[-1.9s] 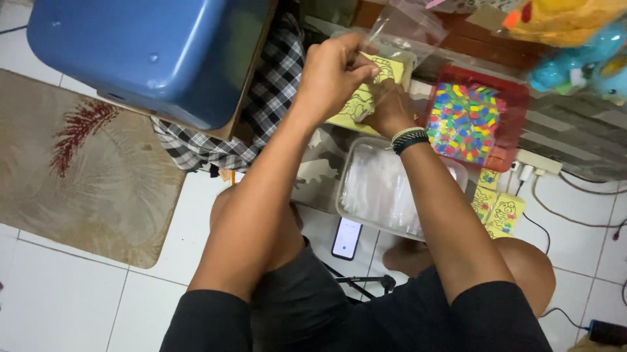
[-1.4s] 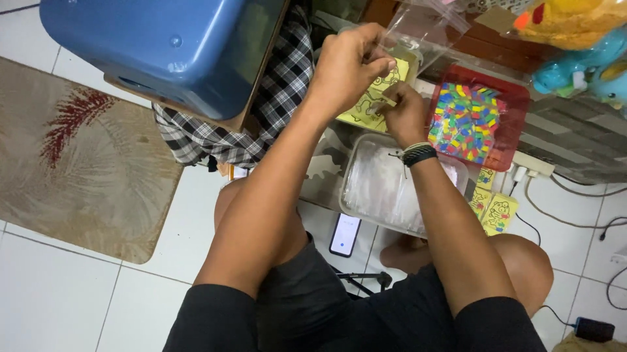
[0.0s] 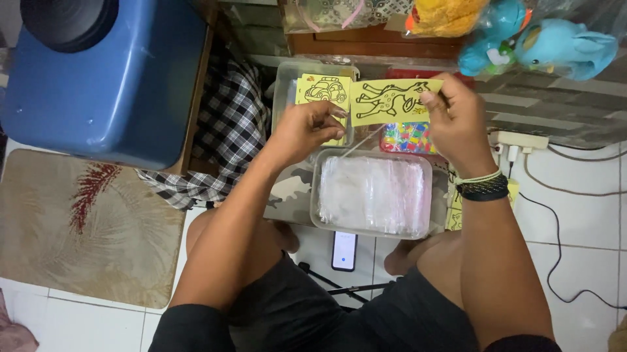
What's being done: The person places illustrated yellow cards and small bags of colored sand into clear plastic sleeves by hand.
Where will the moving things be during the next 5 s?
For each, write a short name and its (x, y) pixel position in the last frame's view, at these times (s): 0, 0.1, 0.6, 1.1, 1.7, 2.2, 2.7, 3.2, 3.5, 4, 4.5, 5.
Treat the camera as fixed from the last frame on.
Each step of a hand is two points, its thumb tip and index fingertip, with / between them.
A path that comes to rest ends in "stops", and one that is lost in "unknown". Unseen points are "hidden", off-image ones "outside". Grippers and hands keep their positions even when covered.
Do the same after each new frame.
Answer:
yellow deer card: (394, 102) (393, 104) (386, 117) (367, 124) (352, 139) (349, 136) (351, 134) (353, 139) (353, 144) (356, 145) (351, 148) (358, 137)
clear plastic sleeve: (361, 139) (361, 139) (361, 136) (366, 122) (362, 126) (361, 120) (362, 120) (361, 131) (361, 134) (361, 139) (361, 135) (370, 123)
left hand: (339, 135)/(345, 119) (341, 138)/(347, 122) (346, 140)/(351, 130) (351, 136)/(353, 128) (353, 132)/(355, 123) (353, 126)/(350, 122) (355, 128)/(355, 119) (351, 139)/(359, 125) stops
right hand: (428, 92)/(421, 97) (427, 94)/(418, 100) (418, 101)/(409, 103) (386, 105)/(394, 103) (380, 113)/(376, 115) (399, 109)/(405, 93) (384, 119)/(387, 112) (386, 129)/(384, 121) (379, 143)/(378, 133) (378, 141)/(378, 137) (376, 132)/(376, 135) (388, 124)/(385, 123)

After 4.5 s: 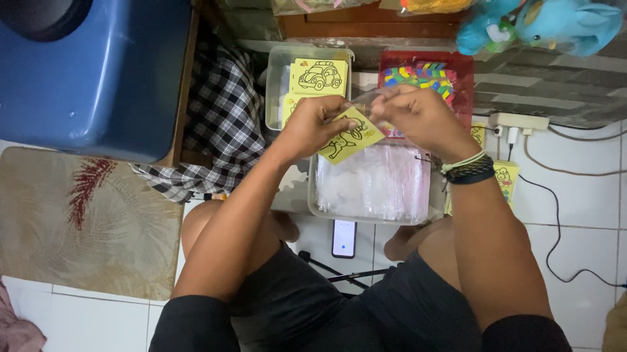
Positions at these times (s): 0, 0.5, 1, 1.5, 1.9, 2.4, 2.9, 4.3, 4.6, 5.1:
yellow deer card: (348, 135) (355, 123) (337, 110) (333, 106) (338, 106) (353, 116) (354, 122) (351, 121) (354, 122) (356, 123)
clear plastic sleeve: (357, 121) (365, 108) (349, 93) (344, 89) (350, 87) (364, 101) (367, 109) stops
strip of colored sand bags: hidden hidden hidden hidden (434, 71) (434, 72) (402, 98) (413, 104) (428, 75) (400, 99)
left hand: (353, 128)/(353, 116) (348, 129)/(353, 112) (325, 112)/(326, 105) (324, 110)/(315, 109) (327, 109)/(322, 108) (344, 120)/(339, 116) (345, 126)/(340, 120) (341, 126)/(345, 114) (344, 125)/(344, 117) (344, 127)/(349, 115)
right hand: (372, 117)/(372, 121) (384, 109)/(382, 107) (439, 83)/(438, 81) (417, 121)/(417, 114) (447, 78)/(453, 73) (441, 80)/(454, 63) (409, 101)/(409, 80) (419, 101)/(409, 108) (442, 74)/(441, 66) (418, 92)/(412, 84)

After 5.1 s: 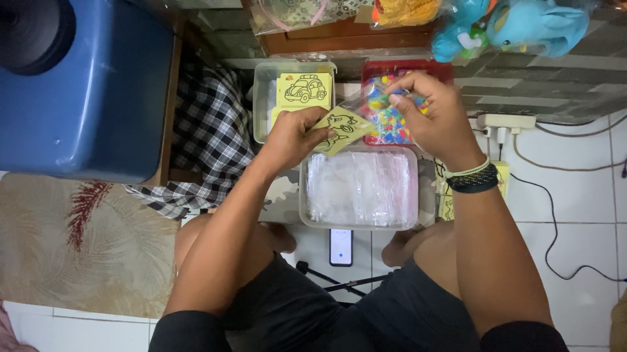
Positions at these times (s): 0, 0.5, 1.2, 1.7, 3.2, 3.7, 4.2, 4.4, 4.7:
yellow deer card: (340, 130) (343, 133) (309, 92) (291, 92) (345, 130) (344, 131) (340, 125) (338, 124) (349, 123)
clear plastic sleeve: (351, 117) (353, 123) (312, 73) (294, 72) (354, 116) (351, 114) (347, 105) (345, 103) (350, 108)
strip of colored sand bags: (377, 106) (361, 120) (314, 89) (297, 87) (349, 127) (350, 129) (346, 122) (345, 122) (347, 138)
thin wooden stick: hidden hidden hidden hidden (378, 85) (356, 106) hidden hidden hidden
left hand: (329, 135)/(333, 123) (331, 140)/(336, 128) (302, 100)/(300, 88) (284, 96)/(281, 83) (333, 134)/(332, 126) (340, 136)/(339, 128) (331, 128)/(331, 120) (333, 127)/(332, 118) (341, 128)/(341, 104)
right hand: (394, 98)/(388, 90) (375, 112)/(370, 108) (389, 78)/(387, 65) (338, 135)/(341, 130) (383, 83)/(392, 67) (362, 93)/(362, 89) (378, 75)/(401, 37) (357, 102)/(363, 75) (357, 90)/(359, 102)

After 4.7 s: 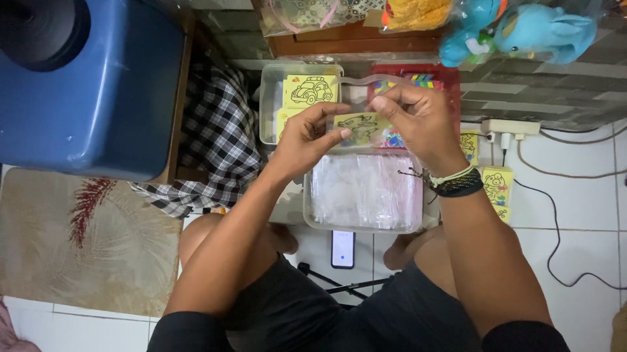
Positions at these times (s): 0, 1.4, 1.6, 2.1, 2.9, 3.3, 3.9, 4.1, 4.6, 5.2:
yellow deer card: (361, 130) (352, 134) (356, 133) (360, 128) (338, 125) (336, 122) (340, 122) (343, 126) (351, 120) (428, 111)
clear plastic sleeve: (362, 115) (353, 115) (359, 113) (362, 110) (340, 109) (337, 114) (340, 120) (343, 124) (351, 120) (428, 111)
strip of colored sand bags: (359, 145) (346, 148) (350, 147) (355, 143) (333, 142) (334, 135) (337, 136) (343, 142) (348, 144) (425, 139)
left hand: (352, 135)/(352, 111) (323, 105)/(315, 75) (327, 111)/(312, 70) (345, 125)/(350, 106) (327, 109)/(330, 94) (325, 110)/(329, 97) (327, 106)/(327, 101) (329, 107)/(329, 101) (332, 106)/(324, 107) (326, 111)/(324, 107)
right hand: (371, 97)/(372, 110) (373, 98)/(371, 114) (381, 98)/(374, 110) (379, 88)/(372, 104) (360, 110)/(362, 87) (365, 107)/(367, 93) (366, 106)/(369, 103) (371, 104)/(372, 104) (372, 112)/(379, 102) (457, 107)/(464, 104)

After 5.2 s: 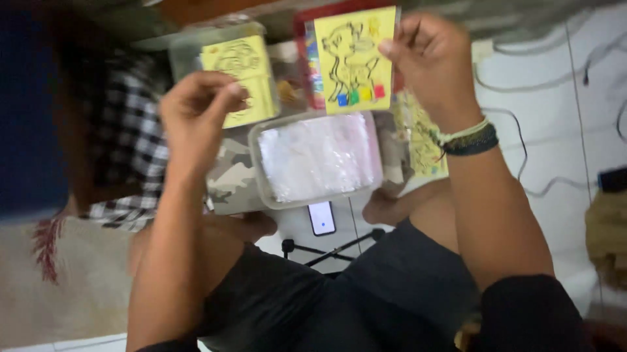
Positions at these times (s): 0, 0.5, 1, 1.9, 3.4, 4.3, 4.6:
yellow deer card: (356, 61) hidden hidden (454, 109) hidden hidden hidden
clear plastic sleeve: (356, 61) hidden hidden (454, 109) hidden hidden hidden
clear plastic sleeve: hidden hidden hidden hidden (306, 98) (344, 55) (341, 51)
left hand: (237, 89)/(234, 85) (282, 131)/(285, 118) (309, 153)/(314, 129) (293, 165)/(301, 137) (294, 119)/(292, 109) (308, 159)/(309, 154) (264, 126)/(266, 119)

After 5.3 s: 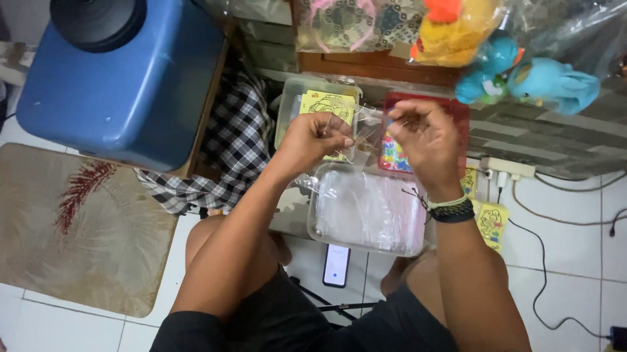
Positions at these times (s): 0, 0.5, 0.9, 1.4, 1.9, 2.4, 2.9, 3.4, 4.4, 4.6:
clear plastic sleeve: (355, 142) (359, 145) (329, 79) (325, 74) (316, 78) (315, 79) (313, 72) (307, 65) (304, 66) (315, 62)
yellow fish card: (316, 140) (316, 140) (316, 140) (316, 140) (316, 140) (316, 140) (315, 141) (309, 141) (323, 132) (369, 128)
left hand: (350, 145)/(352, 134) (348, 150)/(352, 133) (318, 113)/(318, 99) (311, 110)/(311, 96) (301, 108)/(301, 94) (300, 108)/(299, 96) (299, 104)/(296, 92) (296, 97)/(293, 83) (294, 94)/(292, 78) (305, 98)/(302, 87)
right hand: (387, 127)/(397, 106) (362, 144)/(364, 137) (384, 128)/(382, 120) (341, 147)/(338, 137) (331, 153)/(340, 137) (341, 134)/(336, 131) (342, 129)/(341, 127) (334, 130)/(326, 123) (341, 129)/(341, 119) (394, 119)/(399, 118)

